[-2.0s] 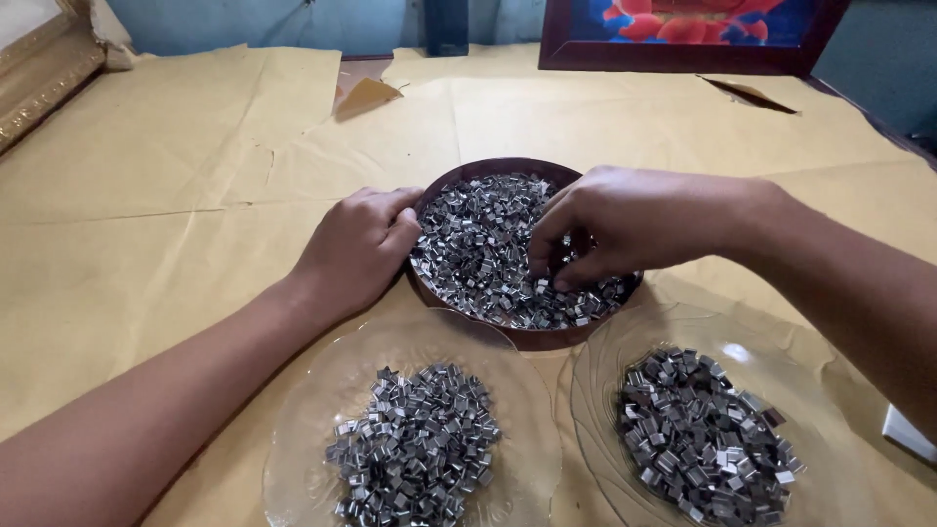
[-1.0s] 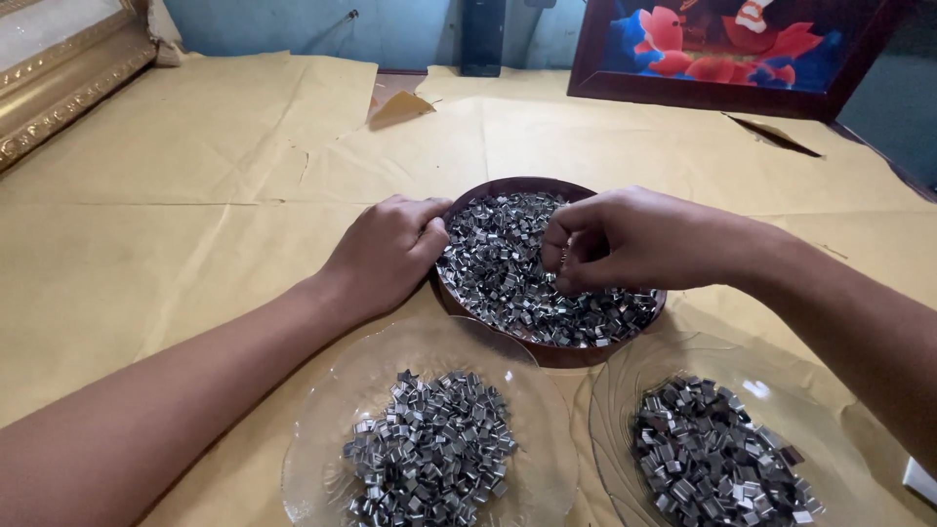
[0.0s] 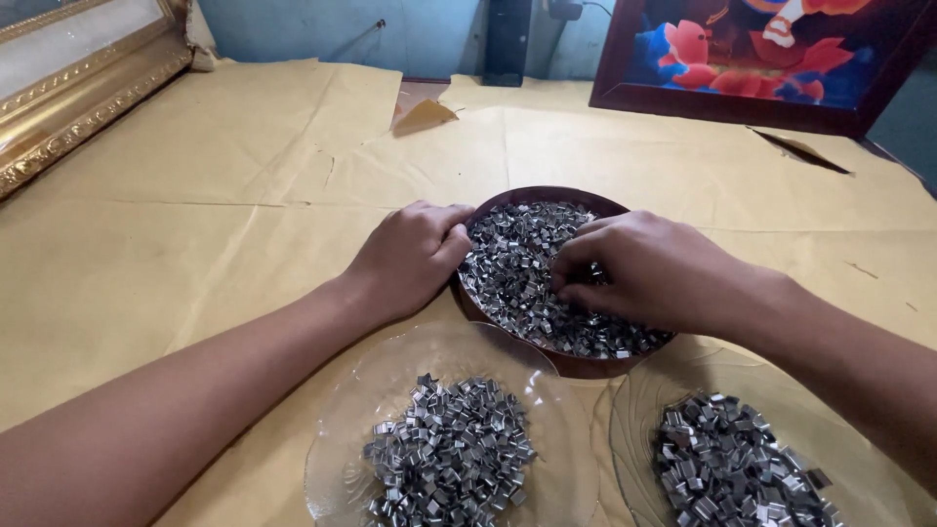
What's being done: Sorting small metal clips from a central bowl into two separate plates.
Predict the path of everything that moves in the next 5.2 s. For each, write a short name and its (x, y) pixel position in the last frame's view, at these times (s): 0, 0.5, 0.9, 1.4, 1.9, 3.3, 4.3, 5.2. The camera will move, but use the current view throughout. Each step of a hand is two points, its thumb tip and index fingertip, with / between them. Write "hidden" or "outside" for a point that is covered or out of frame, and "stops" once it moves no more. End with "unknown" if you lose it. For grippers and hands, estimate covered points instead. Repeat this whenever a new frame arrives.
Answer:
small bunch of silver metal clips: (559, 287) (562, 285) (552, 286) (560, 274) (568, 263) (587, 290) (602, 315) (692, 302)
right hand: (563, 298)/(562, 289) (560, 298)/(568, 287) (551, 302)/(552, 292) (541, 296)/(523, 282) (568, 275)/(576, 259) (595, 302)/(592, 296) (609, 322)/(586, 323) (688, 365)/(648, 371)

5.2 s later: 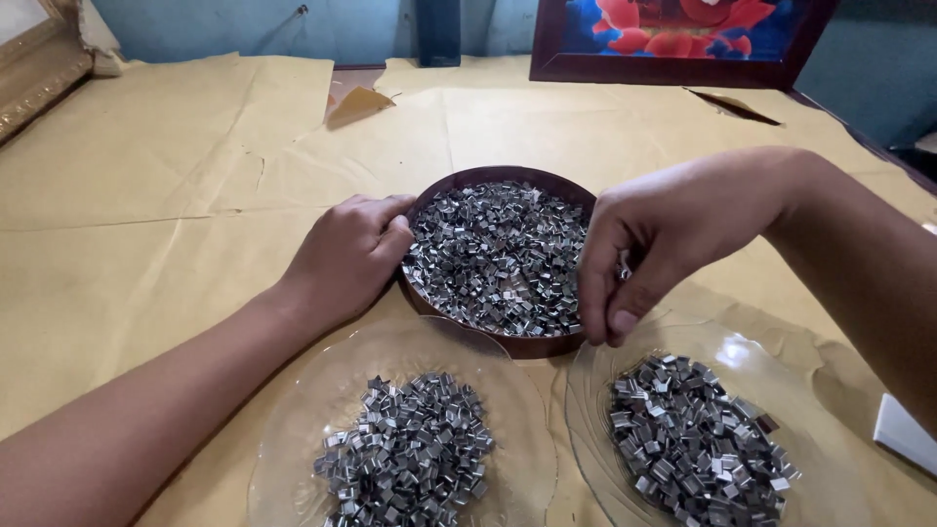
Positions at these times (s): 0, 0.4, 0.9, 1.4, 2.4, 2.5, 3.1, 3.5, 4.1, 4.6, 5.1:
small bunch of silver metal clips: hidden hidden hidden hidden (424, 317) (424, 321) (436, 343) (446, 373) hidden hidden hidden
left hand: (402, 220)/(415, 201) (400, 218)/(422, 205) (450, 232)/(456, 222) (513, 276)/(520, 274) (415, 395)/(473, 361) (415, 393)/(478, 361) (427, 370)/(471, 355) (439, 383)/(483, 356) (512, 281)/(515, 277) (519, 277)/(517, 268) (484, 319)/(501, 296)
right hand: (623, 334)/(588, 345) (529, 218)/(533, 221) (618, 115)/(533, 143) (614, 112)/(531, 146) (588, 130)/(523, 170) (587, 131)/(522, 171) (582, 132)/(519, 173) (583, 132)/(520, 174) (594, 127)/(524, 162) stops

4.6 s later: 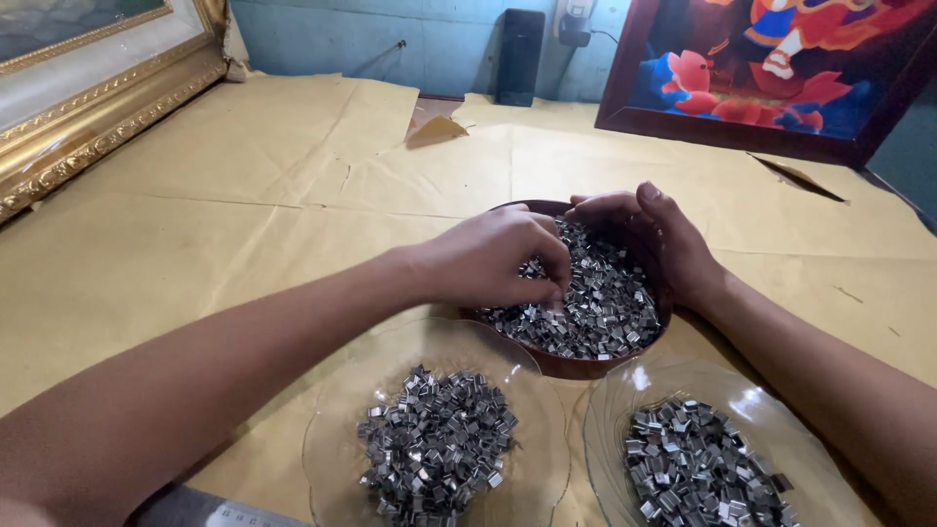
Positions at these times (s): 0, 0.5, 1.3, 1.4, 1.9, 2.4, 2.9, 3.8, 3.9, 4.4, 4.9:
left hand: (562, 301)/(561, 292) (528, 328)/(545, 312) (520, 321)/(549, 306) (516, 323)/(548, 308) (525, 335)/(531, 331) (533, 328)/(539, 323) (533, 310)/(545, 314) (519, 345)/(541, 325) (515, 352)/(541, 331) (525, 328)/(528, 323) (533, 326)/(538, 326)

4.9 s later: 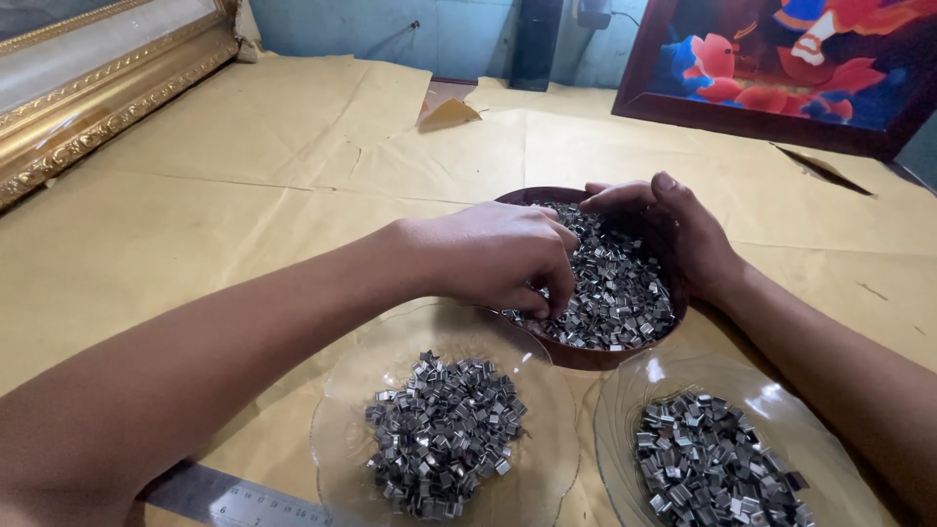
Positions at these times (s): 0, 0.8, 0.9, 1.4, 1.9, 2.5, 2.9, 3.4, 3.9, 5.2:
left hand: (548, 314)/(553, 314) (547, 318)/(547, 320) (538, 333)/(543, 335) (548, 319)/(549, 318) (552, 316)/(558, 317) (529, 319)/(543, 313) (533, 326)/(549, 327) (473, 401)/(498, 409) (536, 307)/(549, 311) (544, 309)/(548, 315)

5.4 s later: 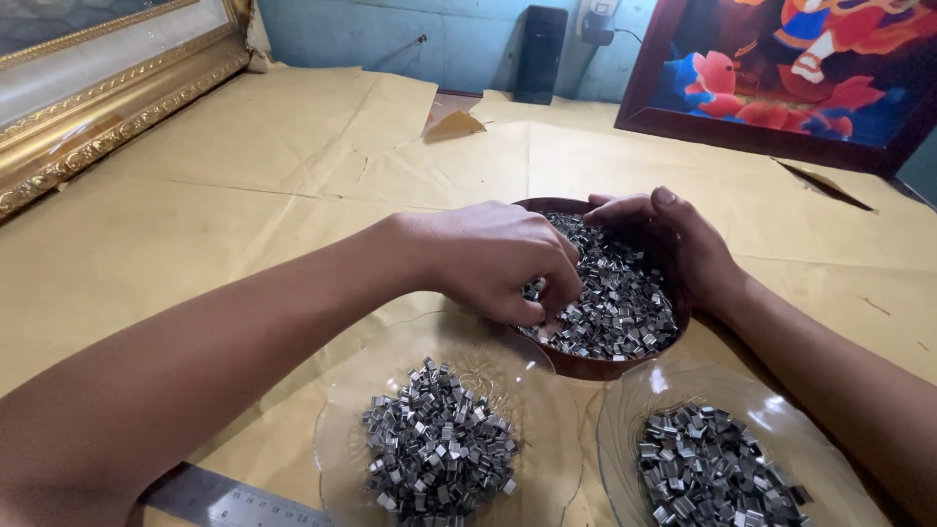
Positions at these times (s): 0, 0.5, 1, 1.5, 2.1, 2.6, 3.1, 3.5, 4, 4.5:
small silver metal clip: hidden hidden hidden hidden hidden (554, 326) (511, 360) hidden hidden hidden
left hand: (541, 312)/(544, 325) (492, 357)/(530, 363) (543, 327)/(552, 324) (546, 328)/(554, 330) (540, 335)/(547, 334) (547, 330)/(545, 330) (510, 357)/(514, 357) (537, 290)/(543, 290) (547, 312)/(550, 306) (551, 313)/(549, 311)

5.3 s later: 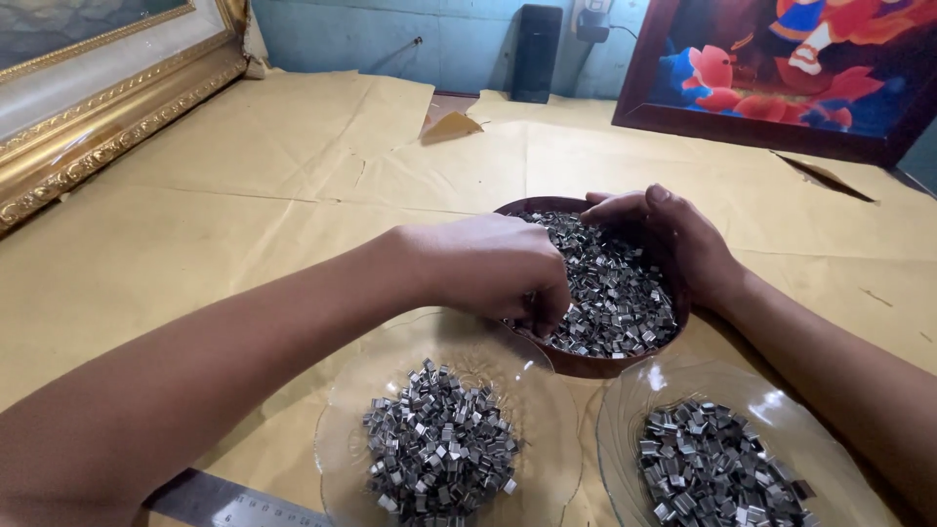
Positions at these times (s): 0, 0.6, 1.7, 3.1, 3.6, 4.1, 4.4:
small silver metal clip: hidden hidden hidden (602, 301) (672, 367) (682, 390) (697, 413)
left hand: (526, 310)/(557, 314) (528, 351)/(542, 346) (531, 300)/(548, 304) (596, 304)/(608, 298) (668, 377)/(707, 382) (673, 393)/(712, 396) (686, 413)/(700, 413)

